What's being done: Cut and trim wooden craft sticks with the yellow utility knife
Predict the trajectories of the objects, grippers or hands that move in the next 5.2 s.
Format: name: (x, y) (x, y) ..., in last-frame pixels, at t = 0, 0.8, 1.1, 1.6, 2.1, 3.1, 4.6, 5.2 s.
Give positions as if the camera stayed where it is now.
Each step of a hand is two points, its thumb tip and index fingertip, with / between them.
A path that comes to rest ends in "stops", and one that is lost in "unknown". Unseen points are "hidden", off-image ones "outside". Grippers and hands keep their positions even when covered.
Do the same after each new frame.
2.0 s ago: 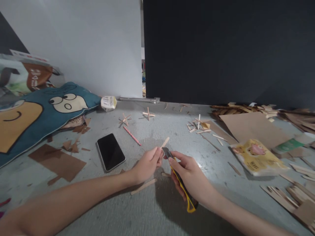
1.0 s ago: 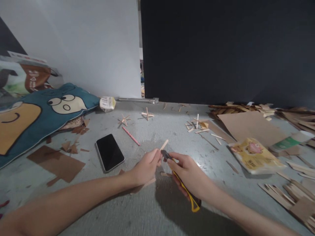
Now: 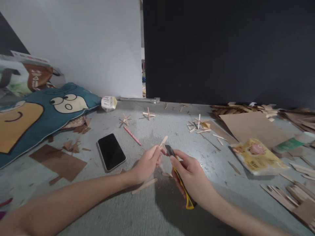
yellow utility knife: (181, 181) (182, 181) (181, 181) (184, 183) (186, 182) (177, 176) (185, 165) (182, 168)
wooden craft stick: (162, 145) (164, 146) (165, 146) (166, 147) (166, 147) (162, 144) (167, 154) (165, 151)
left hand: (162, 145)/(164, 155) (164, 151)/(168, 150) (163, 152)/(168, 148) (163, 155)/(169, 149) (164, 154)/(169, 151) (165, 146)/(163, 153) (162, 145)/(157, 153) (166, 147)/(166, 154)
right hand: (168, 156)/(165, 161) (167, 158)/(164, 163) (170, 160)/(166, 165) (169, 159)/(164, 163) (167, 159)/(161, 162) (167, 157)/(168, 160) (175, 147)/(182, 162) (171, 153)/(176, 163)

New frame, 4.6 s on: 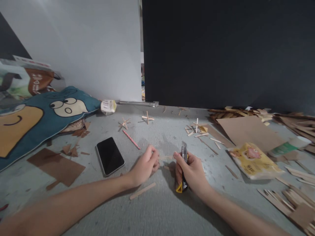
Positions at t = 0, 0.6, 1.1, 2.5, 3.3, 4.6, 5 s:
yellow utility knife: (184, 169) (180, 172) (183, 165) (169, 153) (168, 159) (169, 157) (168, 160)
wooden craft stick: (166, 158) (164, 155) (165, 159) (160, 153) (163, 152) (162, 152) (164, 153)
left hand: (161, 150)/(156, 157) (164, 151)/(165, 159) (170, 161)/(168, 165) (165, 157)/(163, 151) (163, 160)/(166, 159) (164, 159)/(167, 156) (163, 161)/(166, 159)
right hand: (173, 152)/(180, 167) (170, 157)/(175, 168) (169, 160)/(173, 159) (171, 157)/(167, 158) (171, 164)/(166, 166) (171, 162)/(168, 169) (174, 166)/(166, 165)

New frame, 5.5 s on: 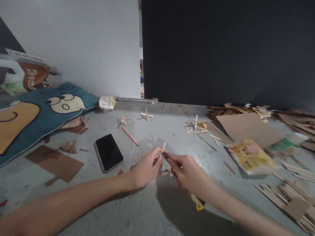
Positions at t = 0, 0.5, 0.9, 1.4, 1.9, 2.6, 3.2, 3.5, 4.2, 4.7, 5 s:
yellow utility knife: (194, 197) (187, 199) (165, 156) (165, 158) (188, 203) (166, 157) (190, 205) (179, 188) (178, 146) (188, 153) (188, 153)
wooden craft stick: (163, 150) (159, 150) (160, 149) (162, 151) (160, 150) (160, 149) (161, 150) (160, 150) (157, 145) stops
wooden craft stick: (167, 173) (167, 173) (167, 173) (167, 173) (167, 173) (167, 173) (167, 173) (167, 173) (167, 173) (170, 172) (164, 164)
left hand: (162, 157)/(164, 159) (163, 154)/(162, 152) (161, 157)/(162, 155) (161, 158)/(163, 157) (160, 157)/(162, 155) (161, 156)/(162, 154) (160, 157)/(163, 157) (159, 156)/(162, 155) (161, 147)/(158, 150) (161, 148)/(157, 149) (160, 147)/(158, 144)
right hand: (167, 159)/(168, 172) (167, 159)/(166, 168) (168, 161)/(161, 157) (172, 168)/(163, 158) (163, 160)/(161, 169) (167, 162)/(161, 159) (165, 161)/(159, 167) (162, 159)/(159, 168) (173, 147)/(173, 153) (172, 163)/(171, 164) (168, 164)/(171, 168)

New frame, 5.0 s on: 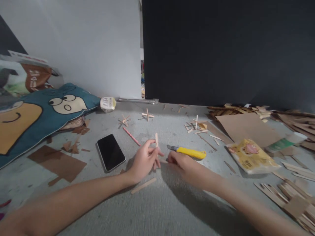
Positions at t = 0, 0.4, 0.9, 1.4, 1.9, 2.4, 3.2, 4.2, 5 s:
wooden craft stick: (157, 145) (161, 149) (163, 149) (167, 151) (166, 151) (168, 151) (165, 152) (166, 153) (157, 160)
wooden craft stick: (165, 163) (165, 155) (165, 157) (168, 157) (167, 157) (166, 158) (165, 158) (166, 158) (210, 183)
left hand: (161, 147)/(159, 144) (164, 154)/(165, 150) (164, 156)/(168, 151) (162, 160)/(170, 153) (162, 159)/(169, 155) (163, 161)/(171, 156) (162, 159)/(168, 155) (166, 163)/(168, 152) (159, 167)/(159, 159)
right hand: (169, 164)/(172, 168) (167, 155)/(168, 163) (167, 156)/(169, 168) (170, 160)/(171, 170) (167, 159)/(170, 171) (167, 160)/(169, 170) (165, 159)/(170, 168) (166, 160)/(167, 171) (212, 188)/(212, 201)

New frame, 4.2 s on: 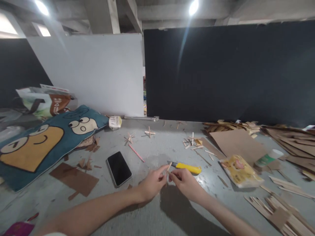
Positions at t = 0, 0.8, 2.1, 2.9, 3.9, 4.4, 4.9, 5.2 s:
yellow utility knife: (186, 167) (186, 167) (181, 166) (175, 175) (187, 180) (187, 180) (185, 182) (182, 182)
wooden craft stick: (168, 168) (161, 175) (160, 160) (161, 158) (158, 159) (160, 162) (159, 160) (162, 159)
wooden craft stick: (168, 174) (205, 197) hidden (205, 186) stops
left hand: (169, 178)/(171, 167) (163, 181)/(163, 174) (164, 159)/(160, 163) (165, 161)/(163, 161) (164, 161)/(161, 164) (165, 161)/(168, 160) (164, 162)/(165, 163) (165, 162)/(168, 162)
right hand: (169, 175)/(170, 185) (206, 200)/(208, 212) (182, 167)/(181, 166) (177, 175)/(173, 170) (175, 168)/(174, 164) (175, 170)/(170, 165) (173, 171)/(170, 167) (171, 172)/(167, 168)

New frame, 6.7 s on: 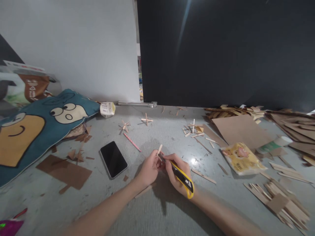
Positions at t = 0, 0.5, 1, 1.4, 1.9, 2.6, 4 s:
yellow utility knife: (180, 175) (180, 173) (176, 179) (177, 179) (179, 173) (186, 165) (171, 169)
wooden craft stick: (158, 152) (159, 151) (156, 150) (158, 150) (158, 151) (158, 151) (165, 149)
left hand: (164, 156)/(163, 159) (162, 154)/(165, 155) (162, 154)/(162, 154) (163, 156)/(162, 154) (162, 154)/(162, 158) (162, 154)/(163, 156) (165, 159)/(167, 153)
right hand: (167, 161)/(165, 162) (167, 159)/(163, 160) (165, 162)/(160, 164) (166, 163)/(160, 164) (166, 159)/(163, 162) (171, 154)/(167, 157) (167, 157)/(166, 159)

